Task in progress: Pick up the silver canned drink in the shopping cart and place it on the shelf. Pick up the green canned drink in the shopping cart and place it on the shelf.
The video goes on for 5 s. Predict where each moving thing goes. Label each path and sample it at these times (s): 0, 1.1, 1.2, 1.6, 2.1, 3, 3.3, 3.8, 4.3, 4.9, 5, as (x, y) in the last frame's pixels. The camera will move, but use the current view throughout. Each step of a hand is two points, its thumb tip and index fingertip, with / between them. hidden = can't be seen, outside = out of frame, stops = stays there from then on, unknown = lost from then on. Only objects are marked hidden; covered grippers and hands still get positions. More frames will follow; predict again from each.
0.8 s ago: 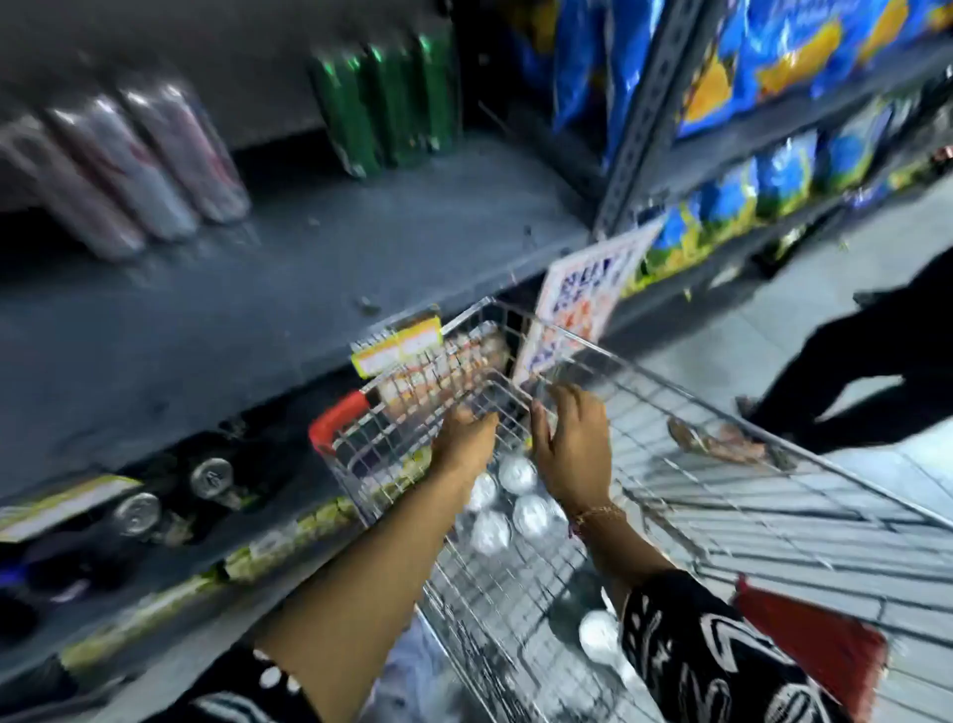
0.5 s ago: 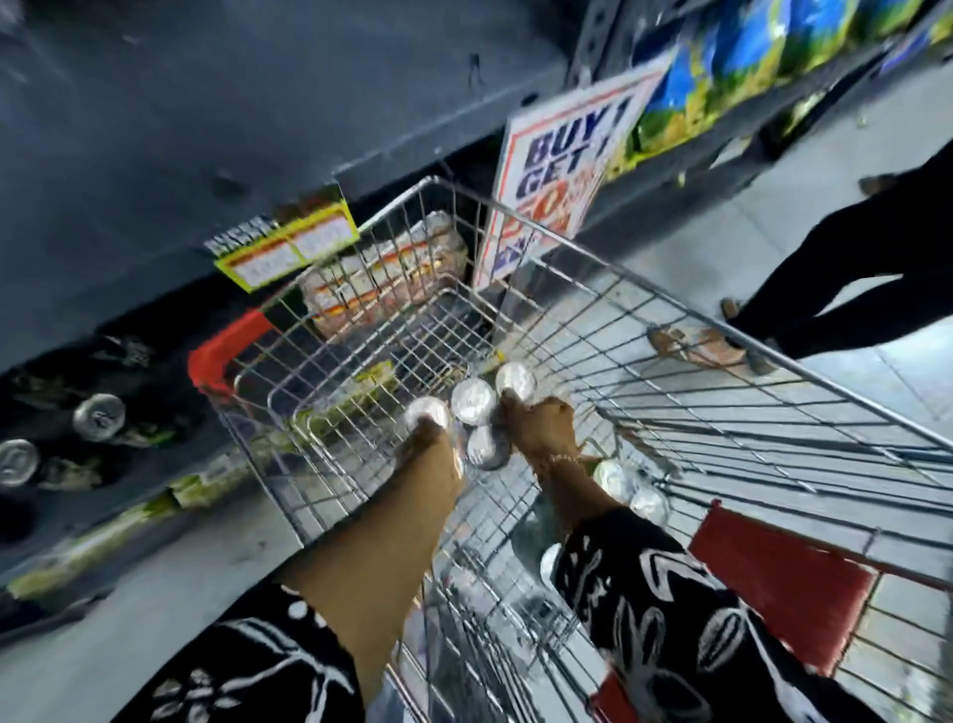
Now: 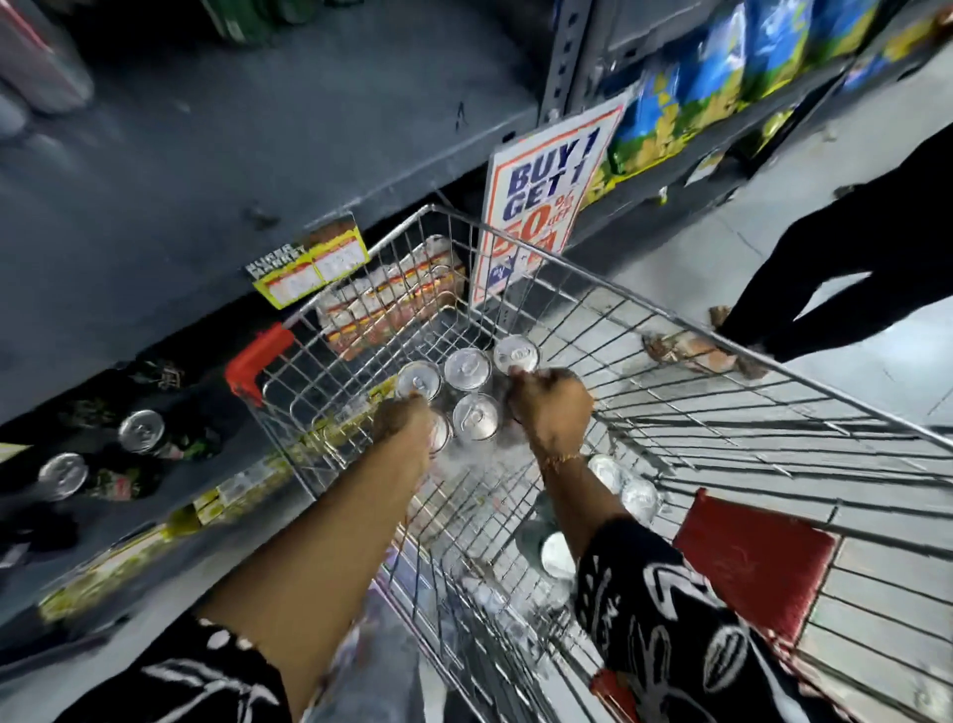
silver six-pack of cans: (471, 401) outside outside outside stops
green six-pack of cans: (587, 519) hidden hidden hidden (581, 528) (461, 241) outside (251, 17) (251, 1) outside outside
left hand: (421, 391)/(426, 413) outside outside (136, 270)/(107, 280) (552, 512)/(570, 528) (364, 188)/(361, 283) outside outside outside/(170, 5) outside/(258, 12) outside/(265, 14)
right hand: (516, 361)/(527, 384) outside outside (370, 252)/(357, 259) (591, 470)/(612, 478) (562, 131)/(587, 221) outside outside outside outside outside

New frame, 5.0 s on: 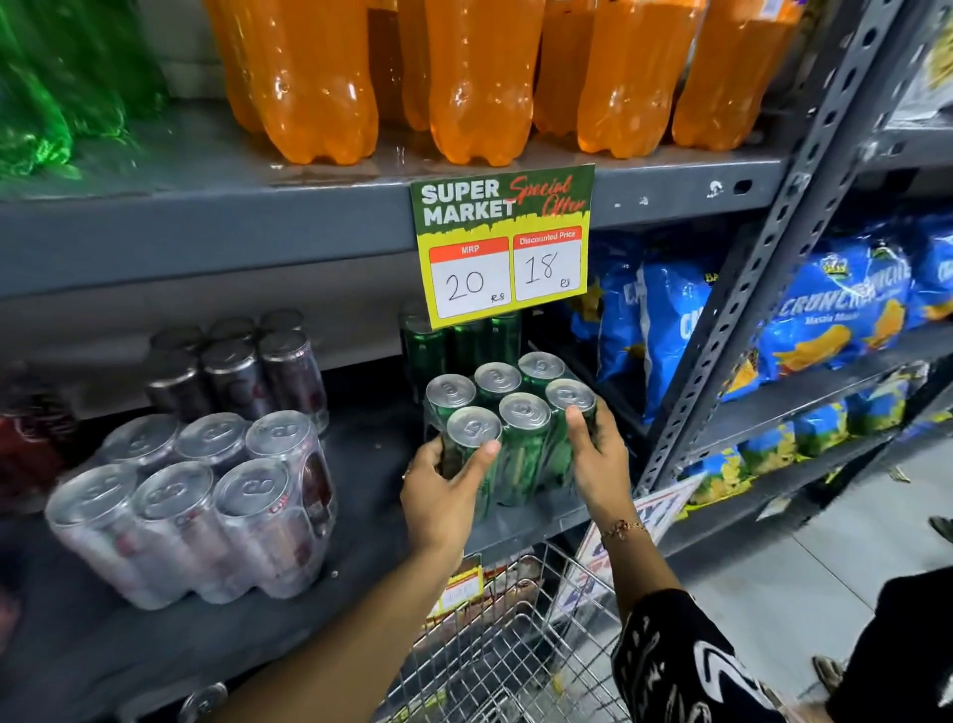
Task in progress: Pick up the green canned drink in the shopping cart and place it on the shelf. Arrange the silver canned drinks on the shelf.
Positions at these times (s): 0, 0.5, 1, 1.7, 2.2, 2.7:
silver six-pack of cans: (200, 504) (200, 504) (200, 504) (243, 501) (251, 514) (257, 515)
green six-pack of cans: (509, 426) (526, 431) (518, 444) stops
left hand: (501, 433)/(466, 433) (518, 441)/(473, 441) (226, 463)/(241, 432) (115, 522)/(151, 550) (127, 546)/(163, 538) (124, 543)/(158, 535)
right hand: (567, 408)/(576, 390) (585, 416)/(588, 396) (312, 496)/(327, 469) (237, 491)/(283, 473) (247, 504)/(286, 481) (259, 507)/(299, 476)

